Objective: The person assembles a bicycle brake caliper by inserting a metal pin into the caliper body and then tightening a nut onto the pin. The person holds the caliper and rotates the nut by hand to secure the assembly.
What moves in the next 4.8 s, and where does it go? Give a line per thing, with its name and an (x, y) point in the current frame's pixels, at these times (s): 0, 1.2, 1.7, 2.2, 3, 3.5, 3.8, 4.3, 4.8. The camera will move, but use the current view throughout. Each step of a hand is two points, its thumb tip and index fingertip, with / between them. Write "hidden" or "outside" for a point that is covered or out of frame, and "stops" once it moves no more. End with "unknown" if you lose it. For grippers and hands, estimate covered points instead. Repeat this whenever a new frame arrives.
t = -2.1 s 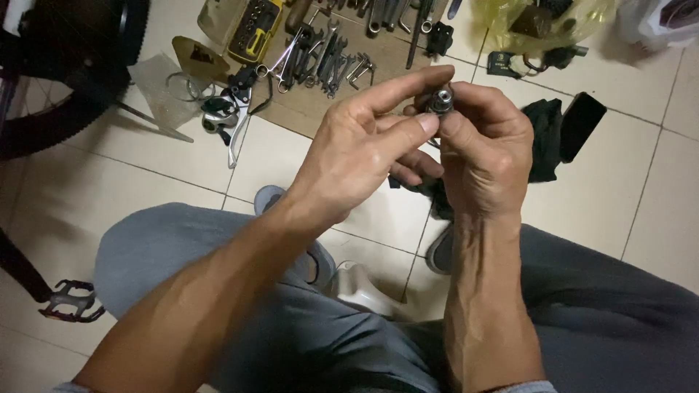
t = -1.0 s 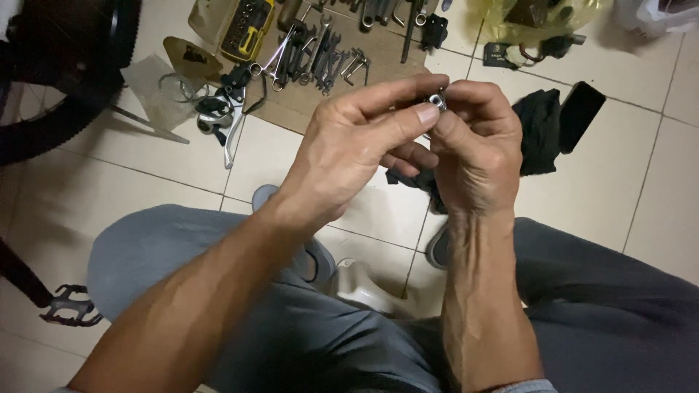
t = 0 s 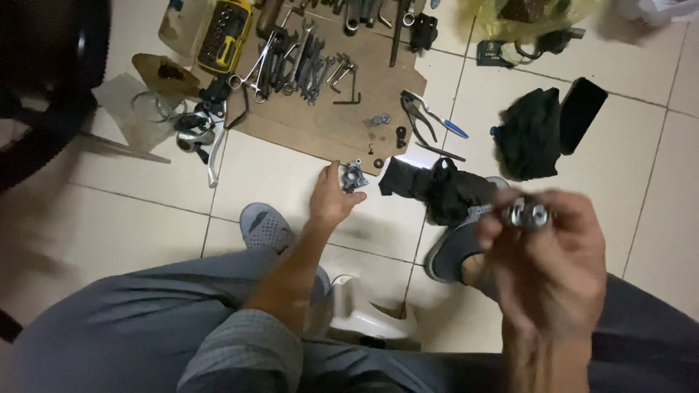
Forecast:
silver metal pin with spring: (526, 215) (497, 201) (511, 212) (484, 219) (480, 220) (473, 218) (473, 221) (477, 224) (489, 218)
black brake caliper body: (352, 177) (403, 150) (398, 162) (296, 25) (329, 73) (346, 100) (342, 83) (397, 135) (427, 161)
left hand: (365, 195)/(337, 163) (399, 176)/(400, 125) (365, 153)/(391, 82) outside outside/(337, 32) (245, 6)/(355, 60) (246, 4)/(378, 70) (363, 125)/(374, 78) (481, 244)/(395, 84)
right hand: (533, 231)/(541, 201) (501, 217)/(511, 188) (523, 229)/(531, 197) (494, 238)/(497, 205) (491, 235)/(497, 208) (486, 233)/(486, 206) (485, 236)/(488, 209) (491, 237)/(496, 212) (501, 240)/(505, 205)

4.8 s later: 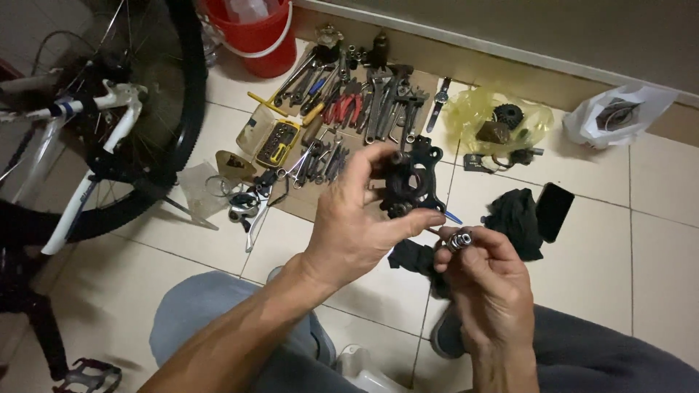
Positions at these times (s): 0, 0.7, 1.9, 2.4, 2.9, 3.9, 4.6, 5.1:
silver metal pin with spring: (459, 240) (461, 241) (460, 241) (458, 241) (456, 238) (442, 237) stops
black brake caliper body: (411, 183) (407, 203) (411, 225) (411, 226) (412, 227) (406, 230) (405, 231) (406, 222)
left hand: (437, 219)/(396, 151) (429, 232)/(409, 172) (430, 254)/(423, 196) (434, 258)/(422, 199) (432, 258)/(423, 203) (424, 260)/(415, 204) (424, 262)/(410, 205) (421, 252)/(410, 196)
right hand: (467, 253)/(468, 233) (466, 252)/(468, 233) (466, 252)/(467, 230) (463, 252)/(464, 232) (461, 249)/(460, 227) (445, 246)/(447, 221) stops

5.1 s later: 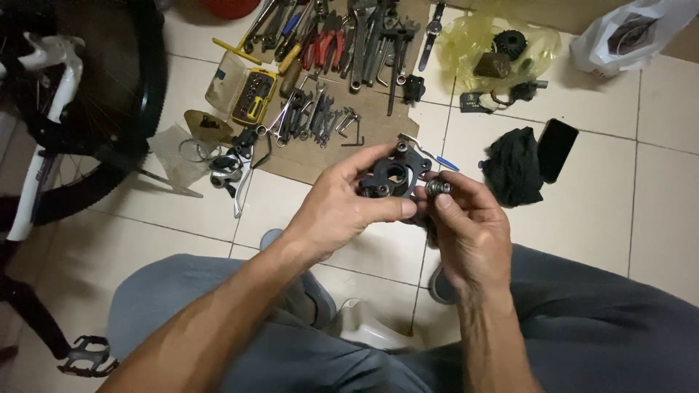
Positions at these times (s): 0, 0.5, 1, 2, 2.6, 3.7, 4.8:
silver metal pin with spring: (438, 188) (443, 188) (471, 183) (466, 188) (463, 188) (439, 200) (437, 202)
black brake caliper body: (394, 175) (403, 176) (398, 195) (418, 216) (415, 216) (417, 240) (417, 239)
left hand: (412, 208)/(398, 144) (399, 188)/(404, 150) (397, 195)/(412, 172) (411, 243)/(431, 197) (412, 242)/(434, 194) (422, 196)/(437, 206) (423, 204)/(433, 202)
right hand: (438, 199)/(442, 175) (448, 197)/(455, 174) (472, 193)/(479, 171) (467, 201)/(475, 174) (464, 198)/(470, 176) (440, 208)/(448, 184) (437, 210)/(436, 185)

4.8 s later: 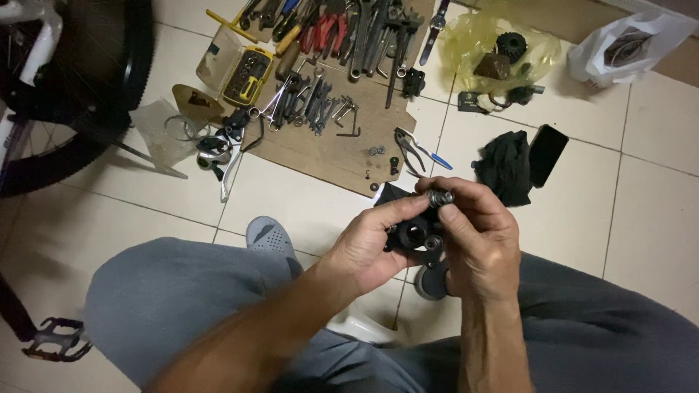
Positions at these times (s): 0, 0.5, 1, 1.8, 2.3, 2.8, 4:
silver metal pin with spring: (439, 199) (437, 197) (430, 188) (417, 172) hidden hidden (453, 209)
black brake caliper body: (415, 235) (414, 231) (411, 225) (423, 222) (452, 206) (459, 207) (450, 210)
left hand: (424, 200)/(433, 199) (422, 197)/(430, 198) (415, 190)/(429, 193) (399, 177)/(419, 176) (407, 196)/(418, 192) (411, 203)/(430, 207) (420, 210)/(442, 214)
right hand: (441, 206)/(441, 181) (436, 209)/(443, 174) (427, 241)/(458, 191) (439, 239)/(450, 219) (479, 220)/(490, 201) (483, 217)/(498, 202) (474, 215)/(487, 201)

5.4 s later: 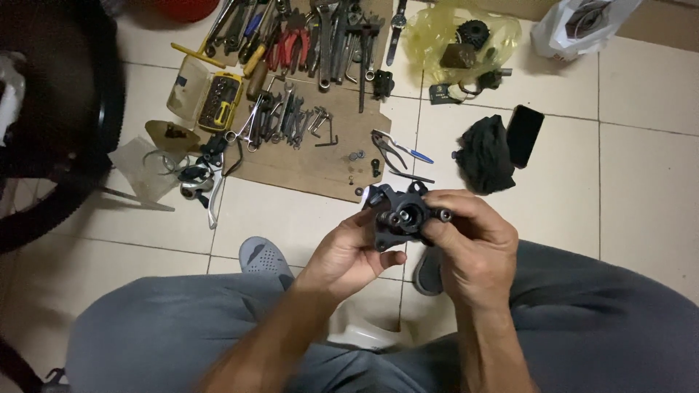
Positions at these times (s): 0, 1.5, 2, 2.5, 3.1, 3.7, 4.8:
left hand: (388, 224)/(396, 205) (388, 225)/(387, 203) (383, 225)/(383, 205) (382, 223)/(381, 207) (383, 216)/(385, 203) (361, 214)/(385, 202) (395, 220)/(399, 196)
right hand: (424, 219)/(434, 202) (409, 242)/(426, 195) (408, 240)/(425, 194) (408, 240)/(423, 193) (408, 235)/(421, 194) (409, 230)/(423, 190) (406, 225)/(423, 190)

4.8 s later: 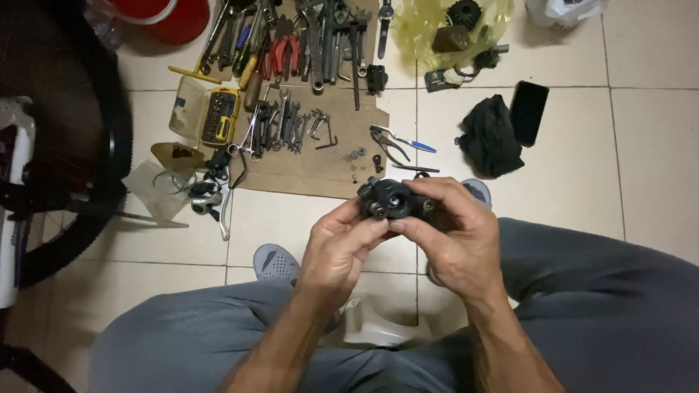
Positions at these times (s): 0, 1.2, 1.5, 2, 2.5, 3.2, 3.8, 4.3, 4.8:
silver metal pin with spring: (393, 201) hidden hidden hidden hidden (391, 212) stops
black brake caliper body: (392, 201) (420, 211) (418, 208) (410, 203) (403, 202) (392, 213) (397, 210) stops
left hand: (386, 218)/(390, 193) (391, 216)/(392, 204) (387, 211)/(389, 205) (378, 217)/(386, 196) (367, 214)/(378, 196) (367, 211)/(377, 189) (368, 209)/(383, 190) (373, 216)/(383, 200) (375, 222)/(381, 204)
right hand: (397, 221)/(411, 184) (433, 231)/(427, 186) (430, 222)/(423, 189) (420, 218)/(417, 183) (412, 220)/(421, 180) (390, 235)/(406, 193) (394, 232)/(410, 191) (397, 237)/(411, 195) (400, 238)/(409, 197)

